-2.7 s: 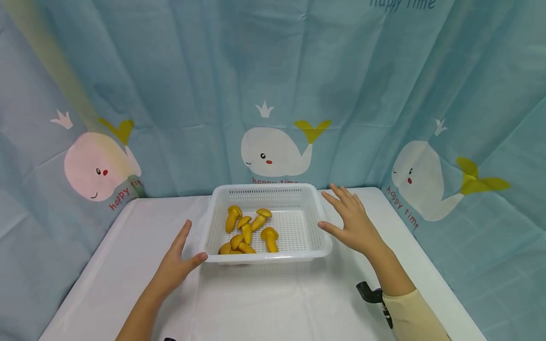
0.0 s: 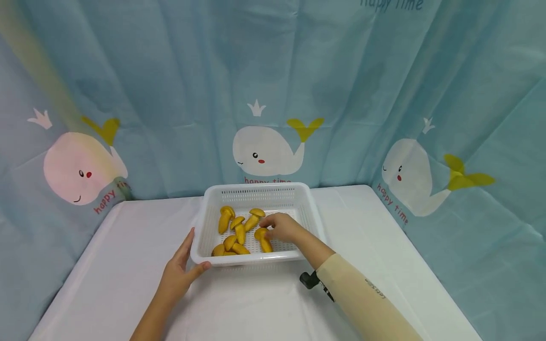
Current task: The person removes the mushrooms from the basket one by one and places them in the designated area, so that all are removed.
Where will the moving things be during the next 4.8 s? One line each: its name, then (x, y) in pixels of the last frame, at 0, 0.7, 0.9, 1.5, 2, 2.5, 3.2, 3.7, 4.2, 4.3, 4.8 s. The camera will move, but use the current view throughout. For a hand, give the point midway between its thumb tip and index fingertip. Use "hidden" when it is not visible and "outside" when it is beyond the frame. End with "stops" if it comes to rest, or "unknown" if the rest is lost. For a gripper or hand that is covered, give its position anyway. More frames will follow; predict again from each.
yellow mushroom: (264, 240) (265, 240) (265, 235) (278, 226) (299, 221) (314, 214) (329, 206) (324, 212) stops
right hand: (255, 231) (255, 232) (256, 225) (273, 214) (296, 209) (312, 202) (328, 196) (320, 200) stops

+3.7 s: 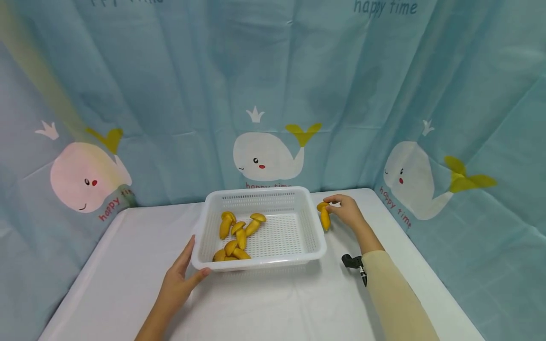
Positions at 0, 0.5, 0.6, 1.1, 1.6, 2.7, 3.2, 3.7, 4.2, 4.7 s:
right hand: (321, 205) (317, 208) (317, 208) (317, 206) (319, 187) (263, 179) (254, 193) (249, 208) (250, 217) (250, 220)

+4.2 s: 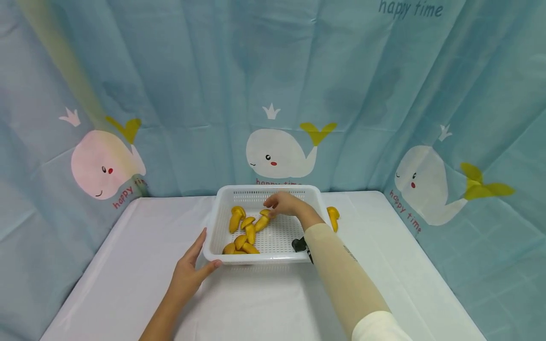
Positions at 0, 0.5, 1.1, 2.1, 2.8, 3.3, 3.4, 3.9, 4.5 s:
yellow mushroom: (263, 220) (263, 220) (265, 219) (275, 206) (287, 216) (309, 224) (316, 226) (332, 227) (349, 222)
right hand: (260, 212) (260, 215) (263, 214) (270, 198) (284, 207) (307, 215) (312, 216) (328, 218) (346, 214)

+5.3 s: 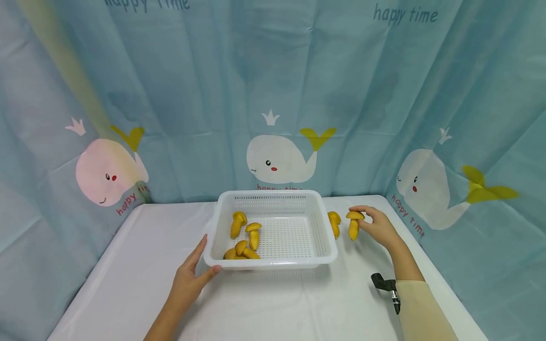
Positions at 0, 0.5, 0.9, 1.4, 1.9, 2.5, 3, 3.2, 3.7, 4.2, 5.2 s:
right hand: (351, 217) (351, 214) (348, 219) (347, 218) (347, 217) (344, 209) (331, 214) (324, 217) (283, 235) (240, 234) (220, 246)

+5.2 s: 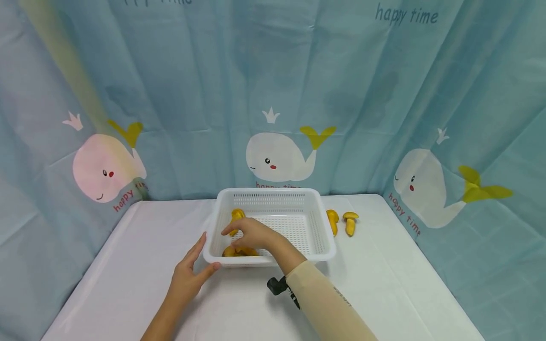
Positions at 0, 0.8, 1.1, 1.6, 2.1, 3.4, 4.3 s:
yellow mushroom: (247, 250) (247, 250) (239, 246) (238, 245) (240, 242) (264, 232) (298, 228)
right hand: (220, 243) (221, 255) (220, 256) (222, 255) (220, 248) (258, 223) (295, 220)

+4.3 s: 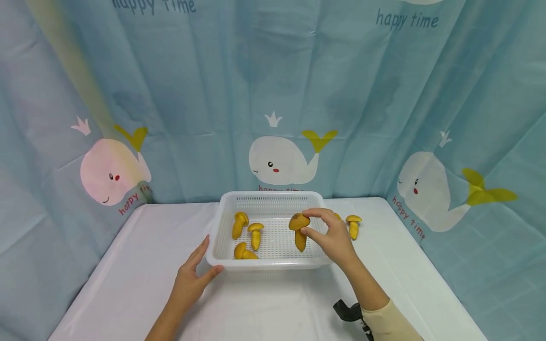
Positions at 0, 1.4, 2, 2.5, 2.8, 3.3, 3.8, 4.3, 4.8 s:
yellow mushroom: (299, 230) (362, 210) (369, 217) (375, 220) (374, 223) (373, 224) stops
right hand: (298, 223) (364, 203) (372, 210) (375, 213) (373, 216) (371, 217) stops

